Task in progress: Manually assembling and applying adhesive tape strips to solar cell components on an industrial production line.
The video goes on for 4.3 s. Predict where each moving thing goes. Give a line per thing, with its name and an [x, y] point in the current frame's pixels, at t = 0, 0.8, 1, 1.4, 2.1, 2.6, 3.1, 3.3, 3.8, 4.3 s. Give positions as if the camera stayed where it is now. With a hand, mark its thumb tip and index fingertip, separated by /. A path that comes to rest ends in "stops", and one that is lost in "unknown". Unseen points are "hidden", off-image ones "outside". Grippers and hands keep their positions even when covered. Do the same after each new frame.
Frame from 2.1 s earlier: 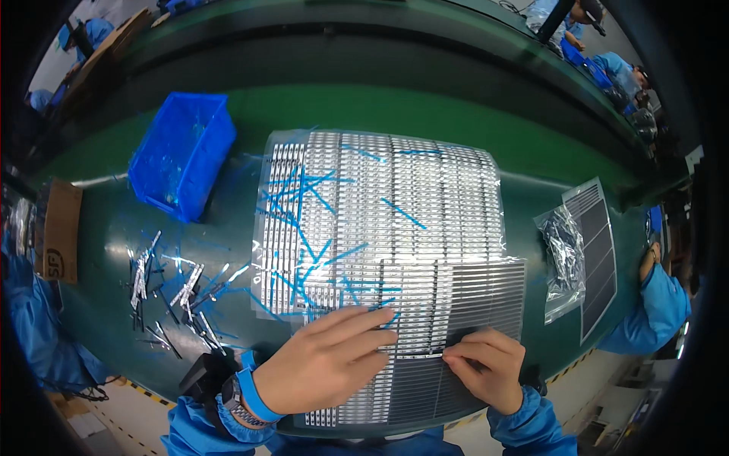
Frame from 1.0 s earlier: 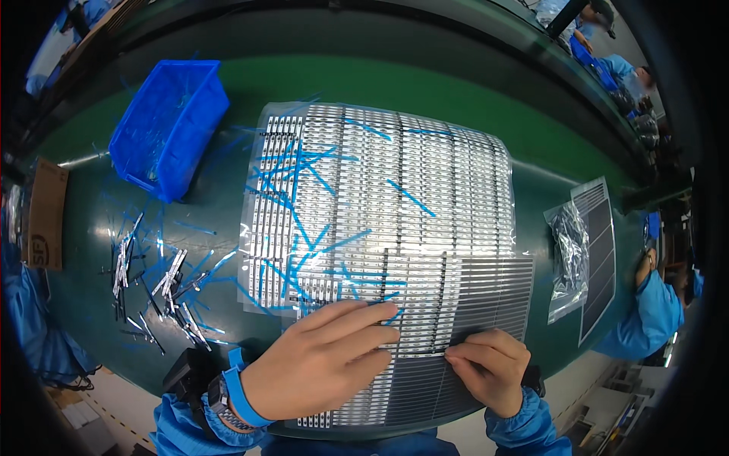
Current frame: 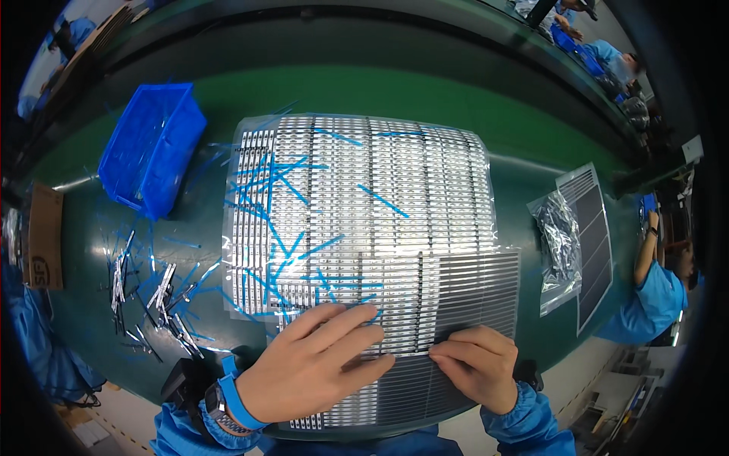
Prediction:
thin silver strip: hidden hidden hidden hidden hidden hidden [173, 271] [164, 290] [174, 275] [156, 289]
left hand: [361, 373]/[389, 363] [375, 392]/[401, 363] [377, 397]/[404, 363] [383, 398]/[411, 361] [387, 395]/[412, 358] [194, 308]/[184, 295] [179, 299]/[176, 293] [172, 287]/[169, 277] [175, 281]/[174, 275] [179, 295]/[195, 274]
right hand: [432, 359]/[435, 348] [429, 360]/[432, 349] [429, 360]/[431, 349] [434, 355]/[434, 344] [439, 345]/[453, 336] [433, 342]/[444, 337] [430, 342]/[442, 336] stops

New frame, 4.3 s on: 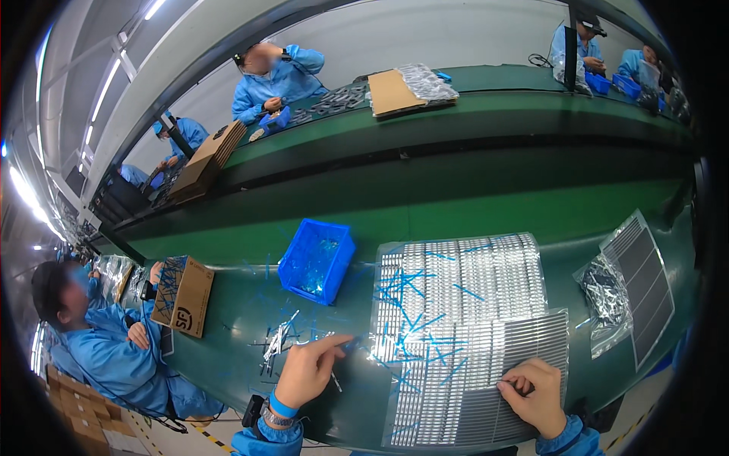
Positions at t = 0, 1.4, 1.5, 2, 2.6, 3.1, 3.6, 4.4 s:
thin silver strip: [313, 345] [493, 383] [494, 384] [493, 388] [506, 411] [499, 387] [504, 386] [506, 396]
left hand: [329, 351]/[345, 338] [489, 387]/[487, 381] [488, 387]/[486, 382] [488, 390]/[485, 383] [487, 409]/[489, 404] [484, 396]/[485, 394] [482, 399]/[484, 395] [324, 303]/[322, 278]

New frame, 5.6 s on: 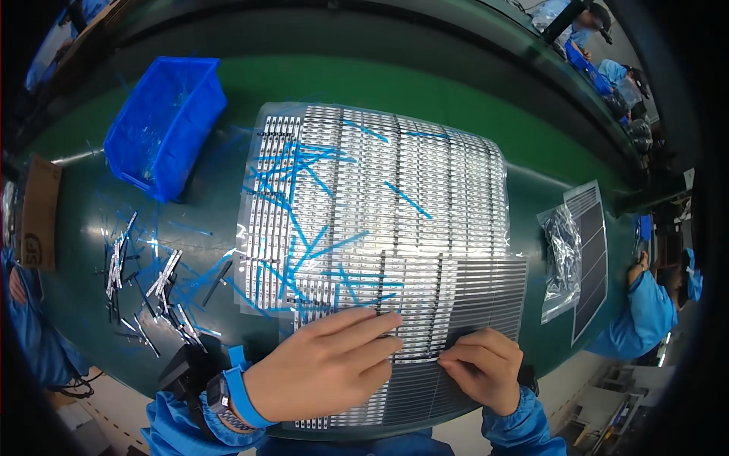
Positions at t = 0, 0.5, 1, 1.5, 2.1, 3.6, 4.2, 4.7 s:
thin silver strip with dark back: [216, 283] [216, 283] [216, 283] [216, 283] [216, 283] hidden [224, 270] [221, 259]
left hand: [376, 376]/[377, 366] [374, 378]/[379, 367] [375, 376]/[382, 365] [372, 378]/[381, 368] [376, 378]/[391, 370] [383, 371]/[418, 356] [219, 289]/[219, 261] [211, 296]/[241, 250]
right hand: [438, 364]/[444, 354] [436, 364]/[443, 354] [436, 364]/[442, 353] [437, 364]/[441, 354] [434, 364]/[440, 356] [433, 353]/[445, 338] stops

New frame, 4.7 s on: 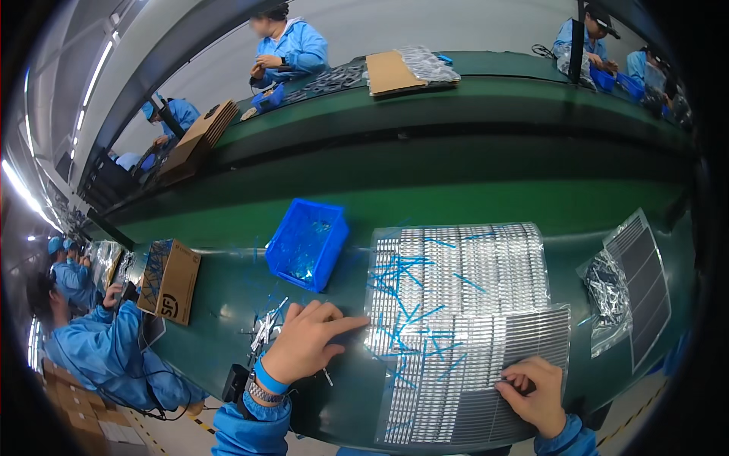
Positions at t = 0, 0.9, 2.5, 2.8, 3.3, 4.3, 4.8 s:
thin silver strip with dark back: [349, 327] hidden [492, 397] [492, 393] [493, 393] [500, 420] [500, 390]
left hand: [338, 351]/[363, 321] [472, 388]/[469, 381] [486, 404]/[492, 393] [488, 396]/[492, 389] [487, 396]/[490, 388] [484, 413]/[489, 407] [480, 396]/[481, 394]
right hand: [498, 387]/[506, 374] [508, 389]/[516, 376] [491, 408]/[492, 396] [493, 400]/[499, 388] [496, 396]/[497, 388] [493, 400]/[489, 395] [511, 393]/[517, 380]

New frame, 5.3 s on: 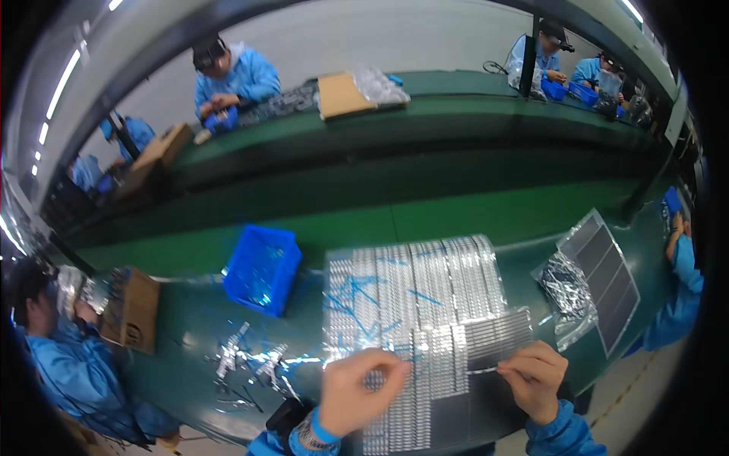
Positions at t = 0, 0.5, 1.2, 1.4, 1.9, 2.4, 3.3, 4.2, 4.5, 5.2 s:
thin silver strip with dark back: [484, 370] [474, 401] [449, 399] [446, 400] [446, 400] [445, 400] [448, 398] [447, 399] [441, 398] [448, 400]
left hand: [398, 370]/[393, 368] [260, 319]/[245, 286] [423, 412]/[423, 403] [420, 413]/[421, 405] [419, 414]/[420, 408] [419, 415]/[421, 409] [422, 413]/[438, 406] [428, 412]/[451, 405] [423, 414]/[446, 406] [300, 407]/[283, 384]
right hand: [499, 374]/[506, 369] [481, 398]/[488, 392] [472, 402]/[472, 393] [474, 403]/[474, 395] [476, 405]/[475, 396] [473, 405]/[473, 397] [470, 404]/[469, 396] [468, 400]/[472, 390] [462, 398]/[468, 387] [469, 396]/[474, 388]

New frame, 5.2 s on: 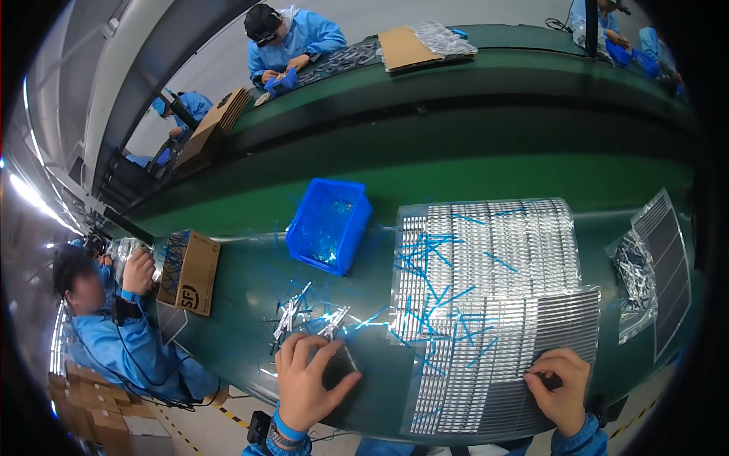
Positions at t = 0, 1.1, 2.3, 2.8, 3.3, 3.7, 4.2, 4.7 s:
thin silver strip: [350, 358] [346, 364] [520, 380] [521, 381] [521, 384] [520, 411] [531, 405] [528, 381]
left hand: [354, 375]/[341, 349] [354, 374]/[337, 355] [515, 383]/[518, 374] [515, 386]/[515, 379] [517, 389]/[516, 381] [511, 414]/[513, 407] [509, 403]/[512, 399] [508, 393]/[509, 390]
right hand: [526, 379]/[533, 371] [522, 380]/[528, 371] [524, 385]/[528, 375] [524, 388]/[526, 376] [523, 392]/[527, 384] [519, 407]/[520, 402] [524, 393]/[521, 387] [539, 385]/[546, 373]

